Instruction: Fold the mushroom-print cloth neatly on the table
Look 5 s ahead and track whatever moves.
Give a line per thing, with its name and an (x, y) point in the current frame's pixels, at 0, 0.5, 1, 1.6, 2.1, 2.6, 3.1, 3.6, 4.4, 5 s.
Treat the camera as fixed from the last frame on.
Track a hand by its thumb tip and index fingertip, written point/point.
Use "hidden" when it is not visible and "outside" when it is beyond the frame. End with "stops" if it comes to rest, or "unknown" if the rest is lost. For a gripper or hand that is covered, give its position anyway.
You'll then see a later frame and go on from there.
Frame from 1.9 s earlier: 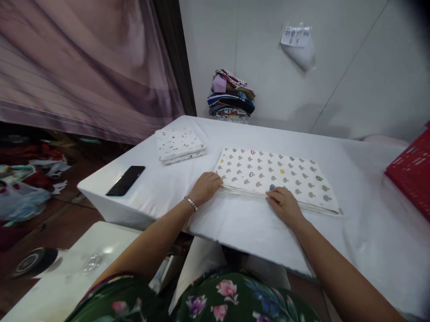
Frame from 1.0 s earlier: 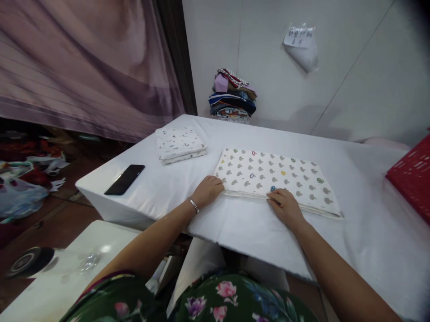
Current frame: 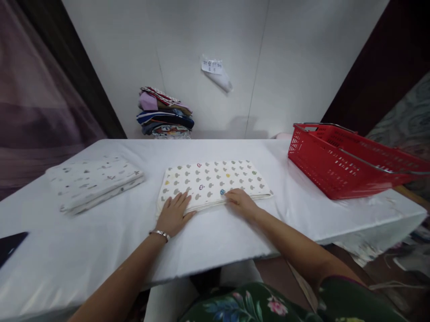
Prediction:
left hand: (195, 211)/(193, 197) (196, 212)/(197, 200) (195, 212)/(194, 200) (175, 202)/(176, 201) (166, 207)/(162, 194) (172, 189)/(169, 181) (172, 179)/(168, 177) (175, 168)/(169, 169) (183, 179)/(176, 173) (183, 179)/(177, 173)
right hand: (231, 201)/(225, 197) (269, 190)/(274, 197) (269, 189)/(275, 193) (267, 193)/(273, 197) (268, 189)/(270, 188) (264, 187)/(263, 179) (254, 191)/(252, 182) (252, 189)/(252, 182) (247, 182)/(246, 175) (239, 170)/(242, 164)

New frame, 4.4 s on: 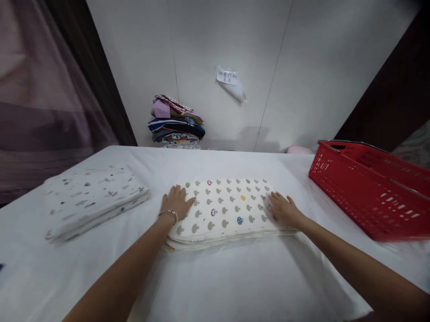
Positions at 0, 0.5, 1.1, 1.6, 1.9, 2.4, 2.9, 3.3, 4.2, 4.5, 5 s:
white mushroom-print cloth: (227, 207) (227, 206) (229, 205) (233, 208) (237, 215) (238, 213) (238, 213) (237, 213) (229, 208) (227, 207) (232, 212)
left hand: (193, 198)/(185, 190) (193, 198)/(186, 189) (197, 211)/(190, 199) (191, 228)/(189, 218) (199, 245)/(200, 237) (207, 242)/(208, 235) (208, 242)/(208, 235) (218, 240)/(218, 235) (219, 243)/(220, 242) (218, 243)/(219, 242) (221, 239)/(221, 236)
right hand: (267, 207)/(264, 197) (255, 190)/(257, 182) (280, 217)/(278, 206) (282, 219)/(278, 210) (265, 233)/(259, 234) (251, 232)/(247, 233) (251, 234)/(246, 233) (251, 234)/(247, 234) (249, 237)/(243, 231) stops

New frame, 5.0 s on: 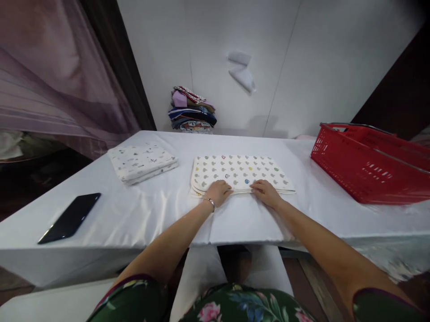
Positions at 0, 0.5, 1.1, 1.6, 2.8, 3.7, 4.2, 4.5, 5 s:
left hand: (232, 191)/(231, 191) (232, 188)/(232, 191) (235, 192)/(231, 192) (235, 191)/(232, 191) (234, 190)/(232, 192) (234, 191)/(232, 193) (219, 191)/(217, 194) (190, 185)/(189, 190) (194, 187)/(193, 193)
right hand: (253, 190)/(249, 187) (249, 188)/(246, 189) (249, 188)/(246, 190) (248, 190)/(244, 190) (295, 186)/(289, 182) (293, 190)/(288, 188) (292, 190)/(288, 185) (259, 188)/(255, 186) (228, 195)/(224, 194)

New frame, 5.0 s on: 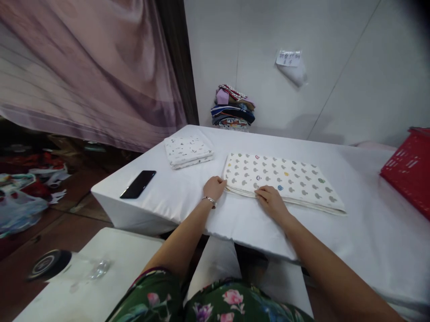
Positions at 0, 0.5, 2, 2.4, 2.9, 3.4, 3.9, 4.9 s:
left hand: (225, 181)/(223, 185) (233, 189)/(233, 192) (233, 189)/(234, 190) (244, 192)/(245, 192) (244, 189)/(243, 191) (243, 189)/(243, 191) (244, 188)/(243, 190) (243, 192)/(244, 192)
right hand: (257, 196)/(253, 194) (245, 190)/(243, 191) (260, 185)/(255, 185) (269, 195)/(265, 194) stops

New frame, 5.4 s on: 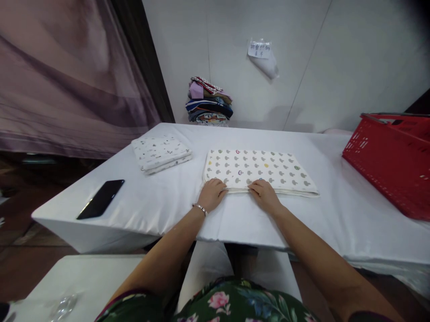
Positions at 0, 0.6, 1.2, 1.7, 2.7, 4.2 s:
left hand: (227, 190)/(227, 189) (226, 187)/(226, 189) (225, 192)/(227, 189) (226, 191)/(227, 188) (226, 189)/(231, 182) (233, 189)/(236, 187)
right hand: (251, 189)/(246, 188) (251, 188)/(248, 189) (248, 193)/(247, 189) (250, 188)/(249, 189) (249, 190)/(246, 189) (292, 190)/(287, 187)

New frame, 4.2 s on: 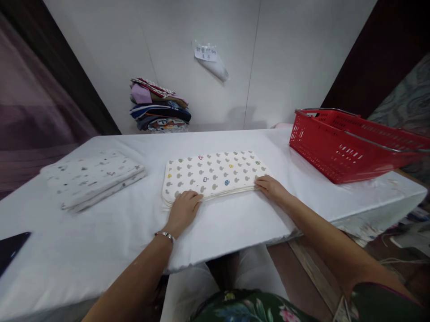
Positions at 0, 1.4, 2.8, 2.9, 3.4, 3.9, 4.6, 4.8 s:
left hand: (199, 201)/(203, 198) (200, 201)/(204, 198) (200, 204)/(204, 200) (201, 204)/(204, 201) (194, 201)/(198, 199) (163, 182)/(168, 182) (165, 175)/(165, 178) (166, 173)/(164, 176)
right hand: (257, 186)/(252, 184) (261, 183)/(260, 185) (276, 188)/(271, 184) (275, 188)/(271, 184) (272, 190)/(268, 186) (239, 195)/(236, 184) stops

